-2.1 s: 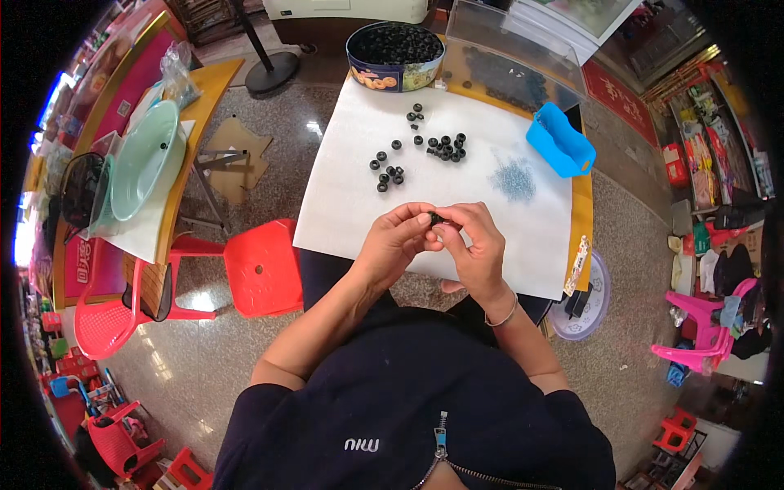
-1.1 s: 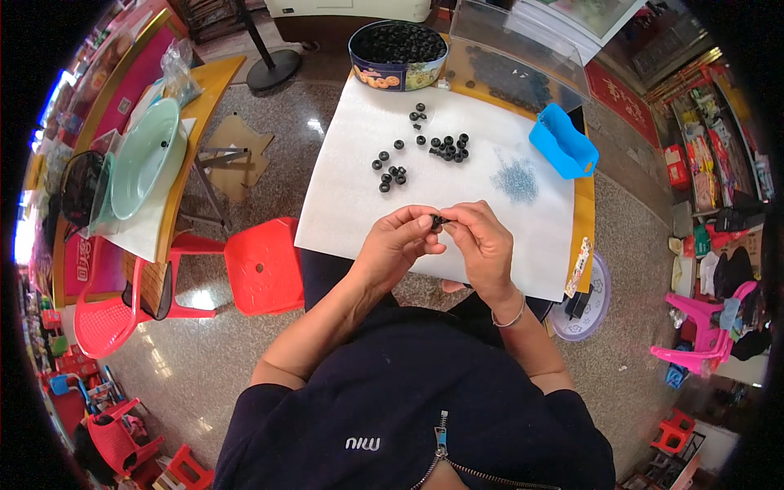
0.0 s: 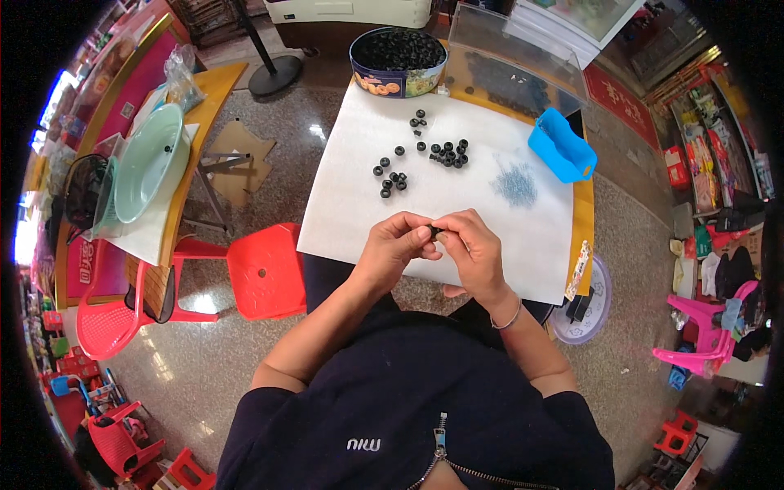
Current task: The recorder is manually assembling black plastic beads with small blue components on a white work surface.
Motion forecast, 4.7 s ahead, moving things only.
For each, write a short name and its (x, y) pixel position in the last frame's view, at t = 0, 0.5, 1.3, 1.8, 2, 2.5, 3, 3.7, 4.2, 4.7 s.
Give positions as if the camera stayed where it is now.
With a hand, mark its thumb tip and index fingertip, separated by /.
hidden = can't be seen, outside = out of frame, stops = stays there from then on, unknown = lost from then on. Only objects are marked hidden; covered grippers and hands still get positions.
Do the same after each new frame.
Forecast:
small black plastic peg: (439, 230) hidden hidden hidden hidden hidden hidden hidden (460, 222) (453, 228)
left hand: (425, 228)/(431, 227) (437, 232)/(439, 229) (438, 220)/(447, 216) (432, 212)/(442, 213) (441, 220)/(449, 220) (442, 220)/(449, 216) (424, 210)/(440, 221) (435, 229)/(446, 228) stops
right hand: (445, 237)/(439, 223) (442, 239)/(435, 227) (440, 217)/(427, 215) (444, 213)/(427, 205) (451, 197)/(428, 201) (444, 193)/(429, 210) (438, 224)/(430, 211) (452, 237)/(447, 225) (465, 229)/(460, 217) (462, 232)/(457, 221)

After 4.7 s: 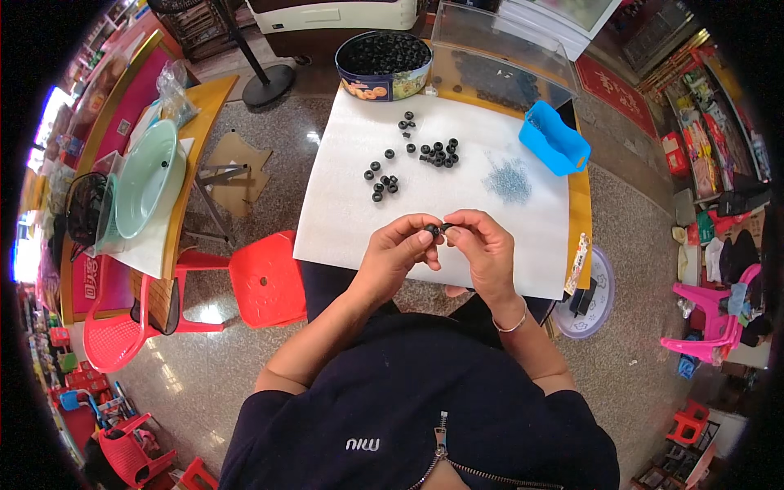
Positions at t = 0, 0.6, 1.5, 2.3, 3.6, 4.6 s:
left hand: (428, 233)/(438, 223) (429, 236)/(439, 227) (429, 230)/(439, 219) (435, 225)/(440, 219) (434, 233)/(446, 238) (427, 208)/(442, 221)
right hand: (453, 231)/(448, 221) (450, 233)/(447, 227) (452, 235)/(447, 218) (445, 236)/(442, 226) (444, 215)/(426, 217) (445, 224)/(444, 213)

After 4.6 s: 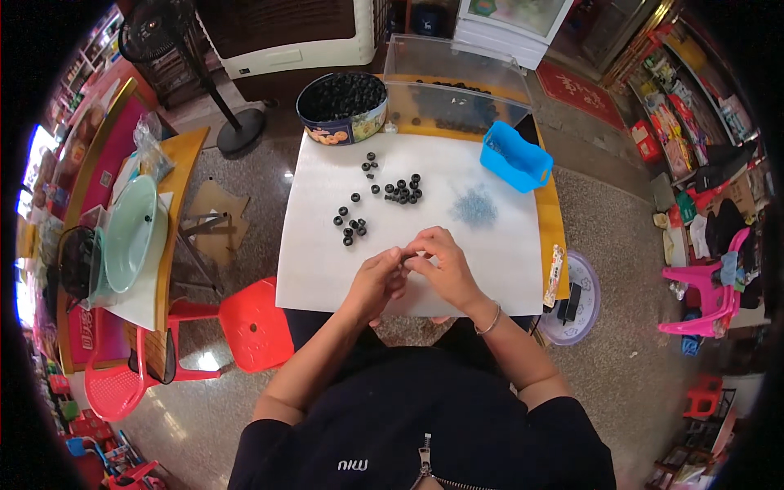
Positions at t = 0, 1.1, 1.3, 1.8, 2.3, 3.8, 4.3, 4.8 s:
black plastic bead: (418, 194) (418, 194) (418, 194) (418, 194) (416, 193) (390, 251) stops
left hand: (395, 246)/(413, 255) (383, 244)/(396, 243) stops
right hand: (414, 259)/(413, 248) outside/(456, 431) outside/(507, 446) (425, 233)/(423, 223) (421, 197)/(419, 188) (473, 253)/(476, 238) (493, 239)/(499, 231) (494, 243)/(498, 237)

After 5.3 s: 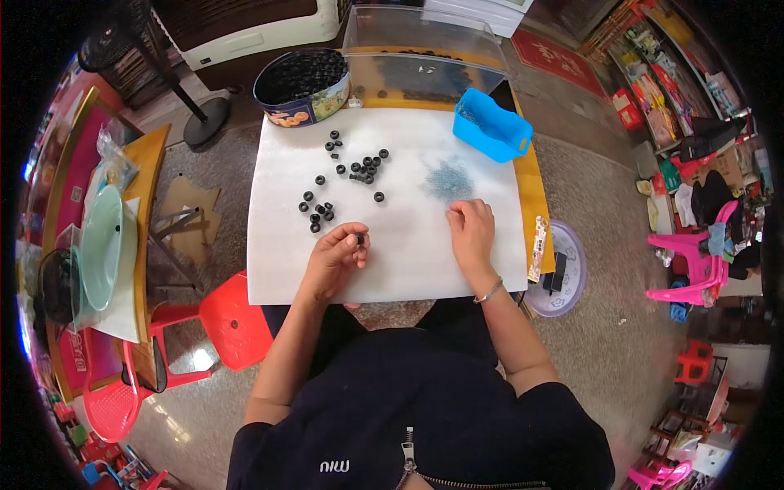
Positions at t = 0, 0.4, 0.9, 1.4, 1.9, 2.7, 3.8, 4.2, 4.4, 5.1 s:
small black plastic peg: (354, 176) (354, 176) (354, 176) (354, 176) (354, 176) hidden (368, 223) (364, 228) (364, 229) hidden
tiny blue component: hidden (411, 223) (360, 229) hidden hidden hidden hidden hidden hidden hidden
right hand: (452, 215)/(455, 209) (414, 225)/(417, 220) (368, 231)/(369, 228) (373, 235)/(371, 231) (374, 232)/(368, 223) (356, 177)/(353, 174) (375, 226)/(369, 218) (372, 232)/(365, 223) (373, 231)/(366, 223) (380, 241)/(369, 229)

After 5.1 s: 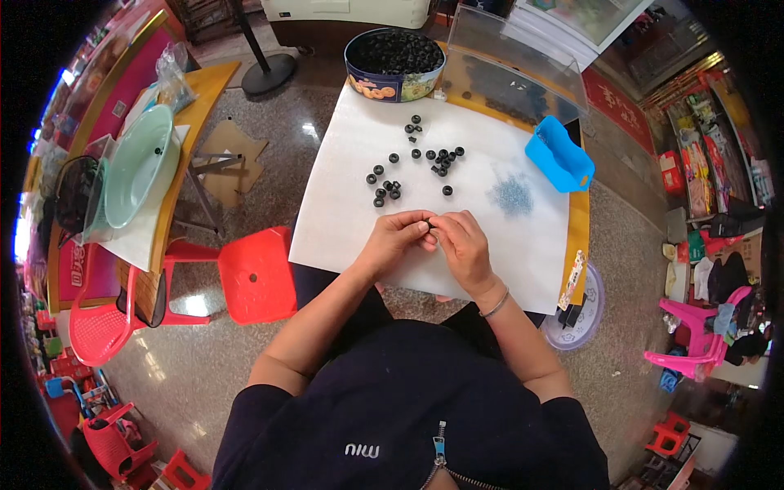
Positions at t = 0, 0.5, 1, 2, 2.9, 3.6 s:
black plastic bead: (429, 227) hidden hidden (437, 244) (439, 250) hidden
left hand: (425, 225)/(435, 219) (425, 220)/(434, 216) (418, 215)/(429, 216) (431, 242)/(443, 238) (433, 251)/(441, 244) (438, 248)/(439, 239)
right hand: (440, 233)/(435, 219) (442, 229)/(438, 213) (428, 222)/(421, 209) (449, 251)/(444, 235) (458, 252)/(452, 241) (442, 256)/(440, 240)

